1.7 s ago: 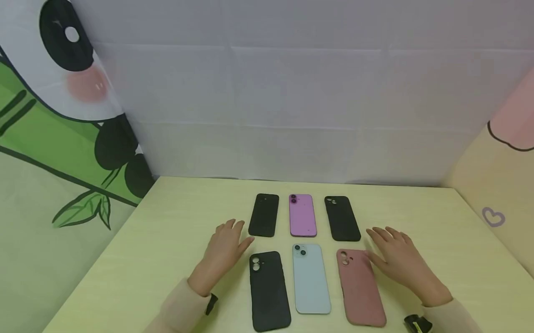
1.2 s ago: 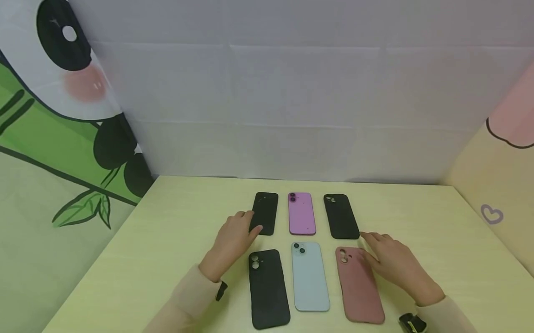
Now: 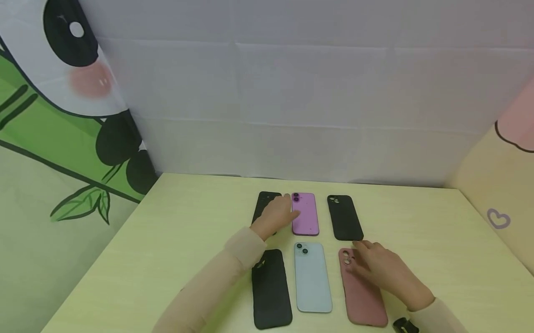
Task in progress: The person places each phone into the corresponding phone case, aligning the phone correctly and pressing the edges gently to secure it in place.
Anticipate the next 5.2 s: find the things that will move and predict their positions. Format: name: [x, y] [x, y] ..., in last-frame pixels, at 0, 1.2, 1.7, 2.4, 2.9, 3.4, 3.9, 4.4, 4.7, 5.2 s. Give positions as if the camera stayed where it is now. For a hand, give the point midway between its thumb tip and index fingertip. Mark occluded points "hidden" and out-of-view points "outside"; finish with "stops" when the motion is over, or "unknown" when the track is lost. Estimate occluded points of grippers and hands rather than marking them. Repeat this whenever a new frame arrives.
purple phone: [305, 215] [305, 215] [309, 202] [308, 206] [306, 211] [305, 213] [307, 211] [309, 203] stops
pink phone case: [362, 287] [362, 287] [362, 287] [363, 274] [361, 280] [356, 287] [357, 280] [364, 252] [362, 248] [361, 239]
left hand: [286, 206] [306, 204] [305, 202] [300, 207] [297, 208] [286, 210] [286, 207] [289, 201] [286, 202] [288, 198]
right hand: [343, 255] [347, 250] [346, 249] [349, 248] [352, 250] [353, 256] [352, 250] [357, 228] [356, 224] [357, 218]

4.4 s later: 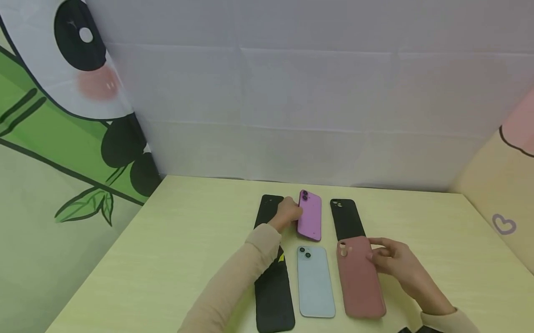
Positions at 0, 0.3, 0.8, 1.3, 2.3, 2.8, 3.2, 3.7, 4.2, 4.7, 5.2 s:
purple phone: [310, 216] [309, 216] [307, 215] [310, 219] [310, 221] [310, 225] [308, 227] [307, 228] [308, 229] [308, 235] [306, 246]
pink phone case: [360, 277] [359, 272] [356, 263] [351, 256] [338, 233] [334, 230] [331, 230] [328, 230] [326, 232] [326, 236] [325, 237]
left hand: [289, 211] [287, 212] [288, 208] [291, 211] [292, 216] [295, 220] [296, 221] [297, 223] [301, 225] [302, 229] [305, 232]
right hand: [358, 245] [357, 241] [359, 235] [357, 229] [345, 210] [340, 209] [338, 210] [335, 211] [332, 211] [332, 215] [332, 217]

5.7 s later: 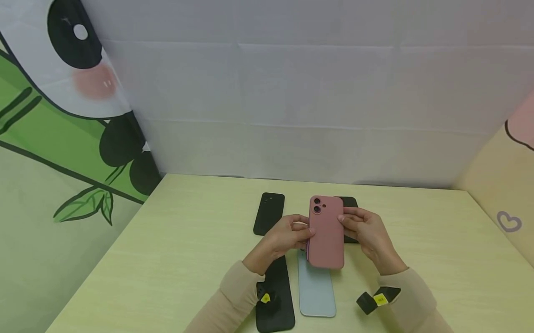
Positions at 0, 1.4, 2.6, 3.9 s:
pink phone case: [325, 232] [330, 226] [331, 221] [324, 206]
left hand: [306, 227] [312, 227] [311, 237] [287, 199]
right hand: [334, 212] [339, 207] [339, 200] [344, 194]

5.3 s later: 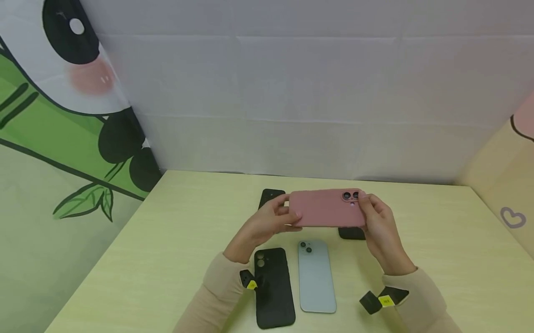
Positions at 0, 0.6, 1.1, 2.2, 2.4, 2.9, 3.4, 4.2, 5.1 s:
pink phone case: [328, 208] [324, 208] [326, 210] [314, 207] [312, 209] [313, 204] [311, 211] [321, 198] [330, 210]
left hand: [293, 205] [290, 205] [291, 206] [277, 194] [275, 192] [280, 194] [278, 196] [303, 216] [303, 220]
right hand: [347, 195] [344, 194] [346, 194] [337, 205] [332, 210] [335, 206] [321, 219] [326, 209] [342, 195]

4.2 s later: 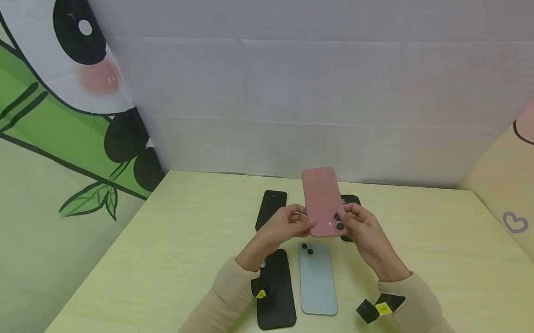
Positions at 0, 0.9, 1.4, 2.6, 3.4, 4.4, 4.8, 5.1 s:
pink phone case: [324, 202] [333, 214] [329, 215] [326, 206] [320, 206] [312, 217] stops
left hand: [305, 219] [305, 223] [297, 218] [288, 204] [288, 187] [293, 197] stops
right hand: [329, 212] [344, 199] [349, 201] [344, 194] [334, 217] [317, 234] stops

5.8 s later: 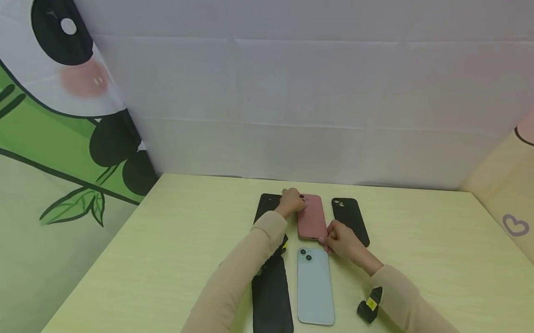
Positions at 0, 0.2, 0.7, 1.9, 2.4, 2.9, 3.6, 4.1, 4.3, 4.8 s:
light blue phone: [315, 286] [315, 286] [315, 286] [315, 286] [315, 286] [307, 295] [307, 297] [306, 297] [306, 296] [307, 291]
left hand: [293, 202] [293, 203] [293, 204] [296, 252] [301, 268] [309, 273] [308, 270] [305, 269] [299, 266] [294, 263]
right hand: [316, 237] [316, 237] [316, 238] [338, 226] [339, 230] [337, 233] [335, 232] [340, 228] [346, 226] [351, 226]

